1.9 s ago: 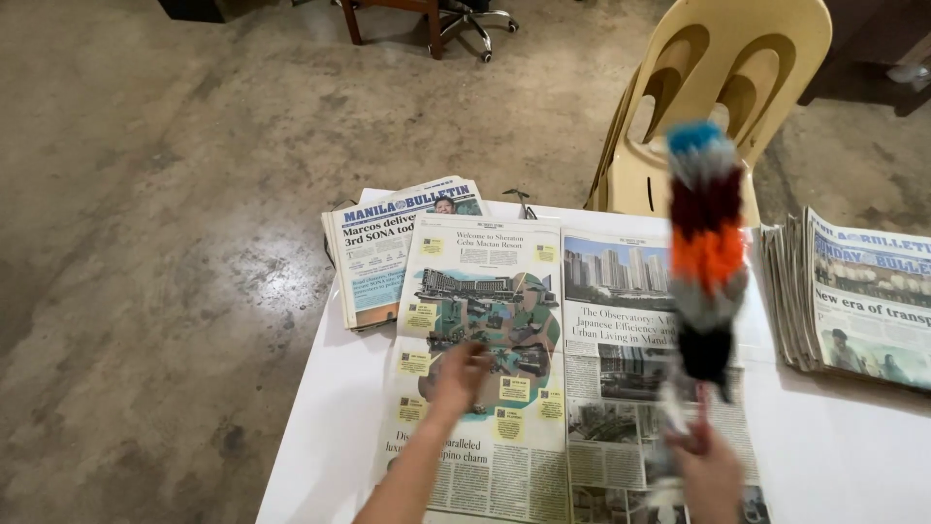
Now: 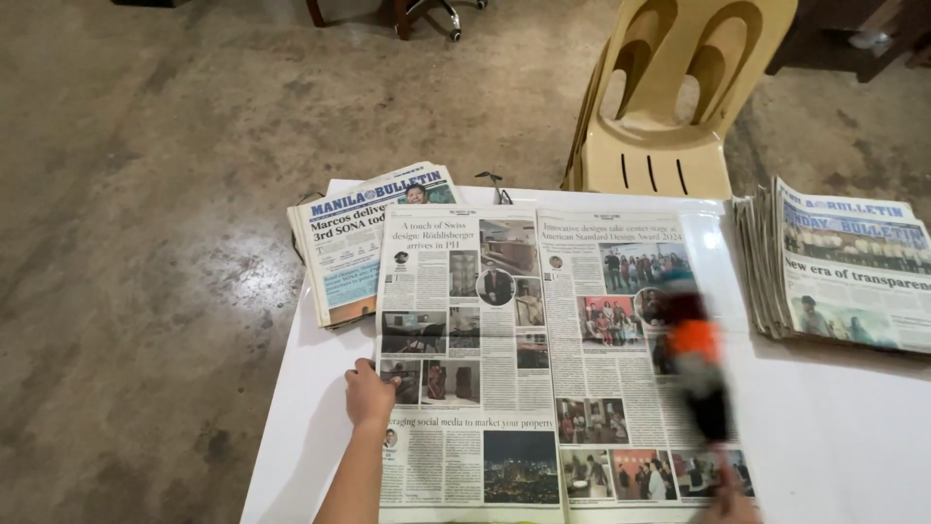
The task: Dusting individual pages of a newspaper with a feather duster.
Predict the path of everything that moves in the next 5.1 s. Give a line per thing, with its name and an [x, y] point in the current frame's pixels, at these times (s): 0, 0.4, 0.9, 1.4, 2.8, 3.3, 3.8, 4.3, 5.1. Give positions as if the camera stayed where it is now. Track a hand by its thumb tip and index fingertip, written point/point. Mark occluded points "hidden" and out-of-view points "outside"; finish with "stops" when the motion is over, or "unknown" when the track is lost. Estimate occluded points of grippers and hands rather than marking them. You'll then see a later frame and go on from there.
multicolored feather duster: [694, 349] [767, 317] [465, 247] [416, 368] [543, 323] [677, 291] [569, 323] [675, 346] [831, 197]
Sunday Bulletin newspaper (New era of transparency): [551, 367] [558, 370] [501, 358] [460, 362] [507, 332] [592, 338] [609, 365] [596, 407] [647, 276]
left hand: [396, 379]/[370, 369] [411, 367]/[382, 340] [498, 362]/[487, 333] [382, 397]/[373, 395] [483, 402]/[470, 387] [548, 412]/[572, 381] [579, 498]/[573, 433] [509, 368]/[485, 336] [571, 314]/[576, 285]
right hand: [728, 491]/[738, 487] [696, 452]/[713, 453] [526, 413]/[516, 379] [554, 408]/[529, 380] [620, 438]/[623, 432] [670, 422]/[678, 408] [646, 441]/[642, 414] [617, 478]/[647, 485] [703, 361]/[719, 346]

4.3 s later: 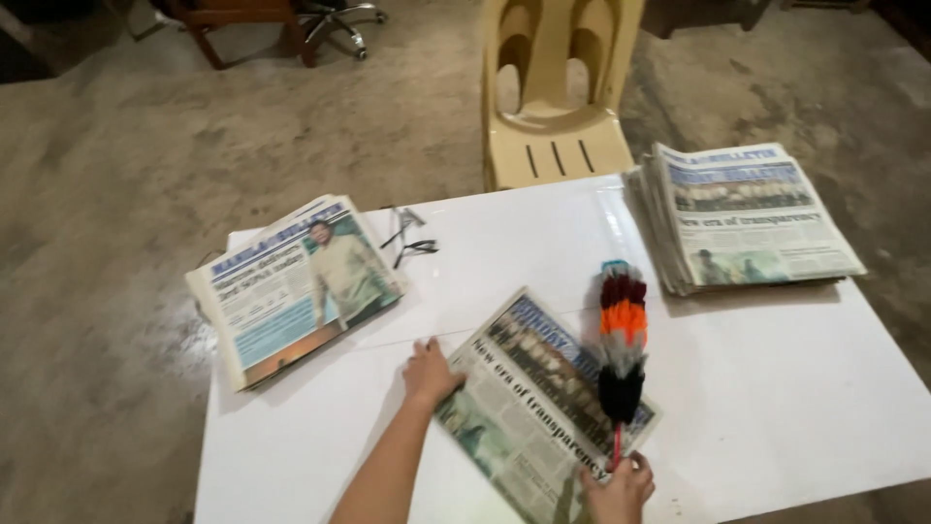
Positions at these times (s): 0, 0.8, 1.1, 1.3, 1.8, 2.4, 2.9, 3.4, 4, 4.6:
multicolored feather duster: [623, 329] [722, 173] [714, 203] [576, 245] [694, 292] [615, 292] [614, 314] [614, 331] [508, 359] [653, 280]
Sunday Bulletin newspaper (New era of transparency): [541, 408] [545, 280] [541, 286] [544, 309] [564, 311] [819, 261] stops
Manila Bulletin newspaper (Marcos delivers 3rd SONA): [298, 291] [298, 291] [298, 291] [298, 291] [298, 291] [298, 291] [399, 271] [409, 313] [570, 379] [558, 372]
left hand: [462, 378]/[435, 350] [497, 321]/[502, 291] [472, 323]/[463, 300] [466, 344]/[455, 327] [481, 341]/[457, 319] [394, 319]/[398, 344] [392, 339]/[398, 331] [421, 375]/[424, 356] [507, 434]/[493, 432] [474, 412]/[464, 386]
right hand: [584, 468]/[613, 470] [632, 347]/[647, 330] [631, 365]/[639, 350] [610, 384]/[598, 401] [666, 415]/[652, 421] [611, 439]/[610, 440] unknown

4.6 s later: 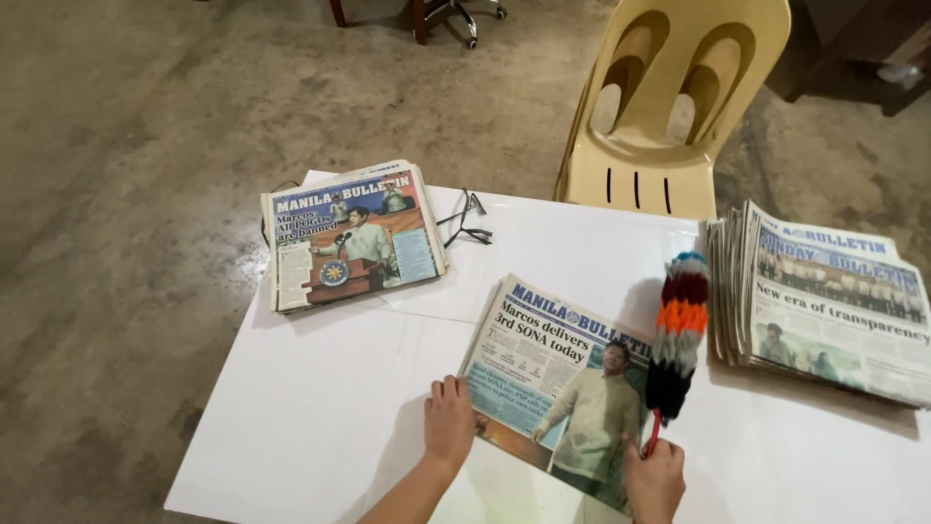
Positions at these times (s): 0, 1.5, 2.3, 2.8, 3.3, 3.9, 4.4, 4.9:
multicolored feather duster: [681, 323] [846, 247] [676, 324] [712, 367] [746, 354] [675, 328] [682, 317] [639, 320]
Manila Bulletin newspaper (Marcos delivers 3rd SONA): [557, 390] [589, 325] [574, 348] [573, 356] [573, 357] [558, 361] [556, 356] [554, 355]
left hand: [467, 411]/[462, 383] [472, 304]/[455, 295] [521, 407]/[518, 345] [504, 404]/[526, 387] [563, 467]/[567, 445] [589, 468]/[610, 415] [603, 472]/[609, 450] [581, 478]/[561, 464]
right hand: [630, 442]/[644, 463] [748, 406]/[730, 400] [678, 457]/[683, 427] [656, 489]/[676, 506] [667, 474]/[671, 482] [625, 457]/[640, 476] [623, 474]/[629, 455] [614, 453]/[615, 474]

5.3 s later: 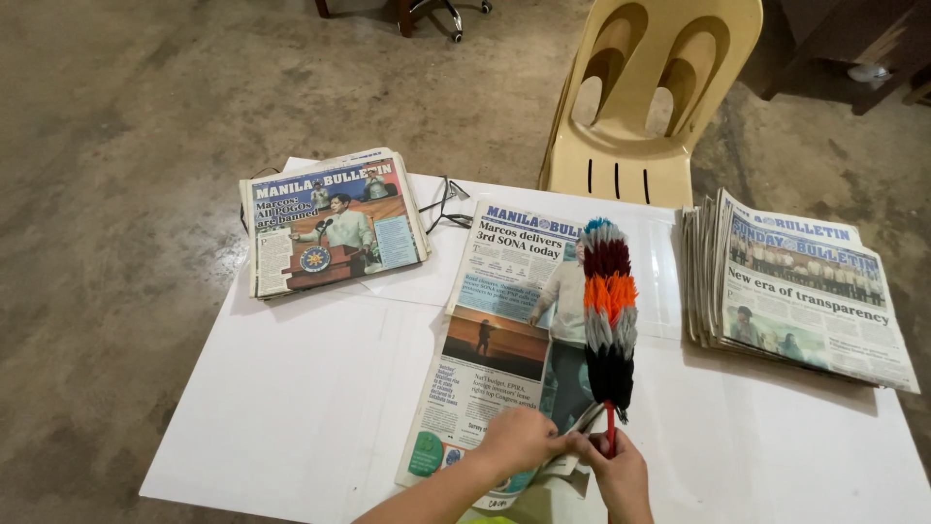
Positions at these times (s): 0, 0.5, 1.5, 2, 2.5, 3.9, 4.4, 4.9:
multicolored feather duster: [610, 300] [621, 304] [627, 298] [732, 315] [497, 320] [650, 319] [627, 273] [501, 235]
Manila Bulletin newspaper (Marcos delivers 3rd SONA): [527, 332] [524, 334] [523, 339] [484, 330] [488, 346] stops
left hand: [584, 437]/[531, 453] [554, 458]/[550, 421] [550, 422]/[544, 426] [314, 339]/[319, 338] [307, 414]/[289, 411] [314, 399]/[309, 406] [402, 368]/[385, 349] [387, 313]/[381, 303]
right hand: [576, 439]/[588, 454] [585, 432]/[588, 454] [581, 440]/[592, 452] [660, 435]/[667, 449] [550, 456]/[545, 443] [603, 439]/[643, 455] [579, 440]/[602, 403] [520, 407]/[521, 368]

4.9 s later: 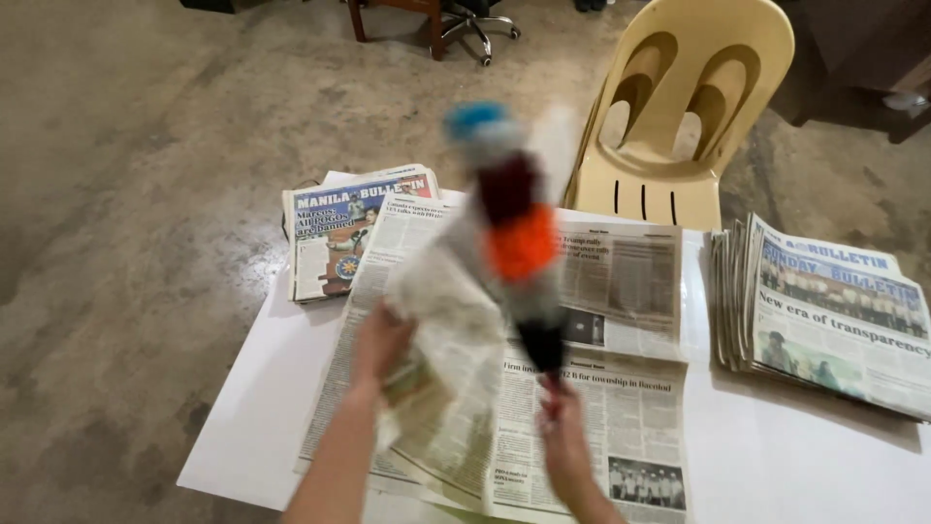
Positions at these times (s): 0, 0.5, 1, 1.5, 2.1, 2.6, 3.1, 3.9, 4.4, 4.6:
multicolored feather duster: [524, 250] [376, 387] [638, 275] [597, 334] [686, 294] [440, 262] [431, 308] [584, 324] [692, 336] [664, 316]
left hand: [412, 324]/[405, 315] [315, 383]/[316, 382] [329, 387]/[332, 389] [325, 392]/[327, 391] [349, 395]/[329, 376] [468, 338]/[455, 317] [339, 367]/[331, 365] [330, 359]/[324, 368] [359, 376]/[328, 345] [426, 404]/[417, 369]
right hand: [541, 418]/[542, 379] [506, 450]/[487, 426] [632, 400]/[639, 374] [637, 478]/[640, 468] [633, 452]/[645, 442] [504, 433]/[493, 394] [518, 440]/[510, 406] unknown

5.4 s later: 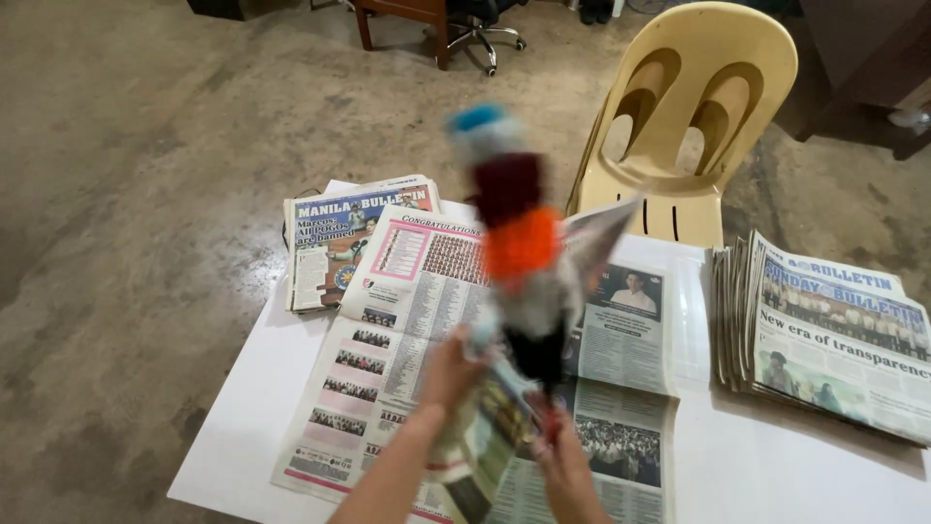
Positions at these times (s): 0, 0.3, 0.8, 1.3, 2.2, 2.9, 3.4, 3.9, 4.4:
multicolored feather duster: [522, 253] [639, 291] [478, 334] [426, 334] [673, 343] [678, 290] [559, 221] [604, 221] [674, 222]
left hand: [498, 351]/[499, 337] [356, 361]/[345, 357] [347, 386]/[333, 383] [345, 391]/[342, 395] [346, 384]/[337, 384] [419, 379]/[400, 354] [516, 388]/[515, 366] [522, 425]/[527, 410] [457, 371]/[452, 363]
right hand: [532, 444]/[529, 403] [627, 440]/[616, 429] [574, 465]/[568, 442] [527, 440]/[512, 406] [663, 491]/[683, 506] [626, 465]/[640, 451] [507, 440]/[514, 433] [529, 424]/[555, 412] [635, 407]/[649, 412]

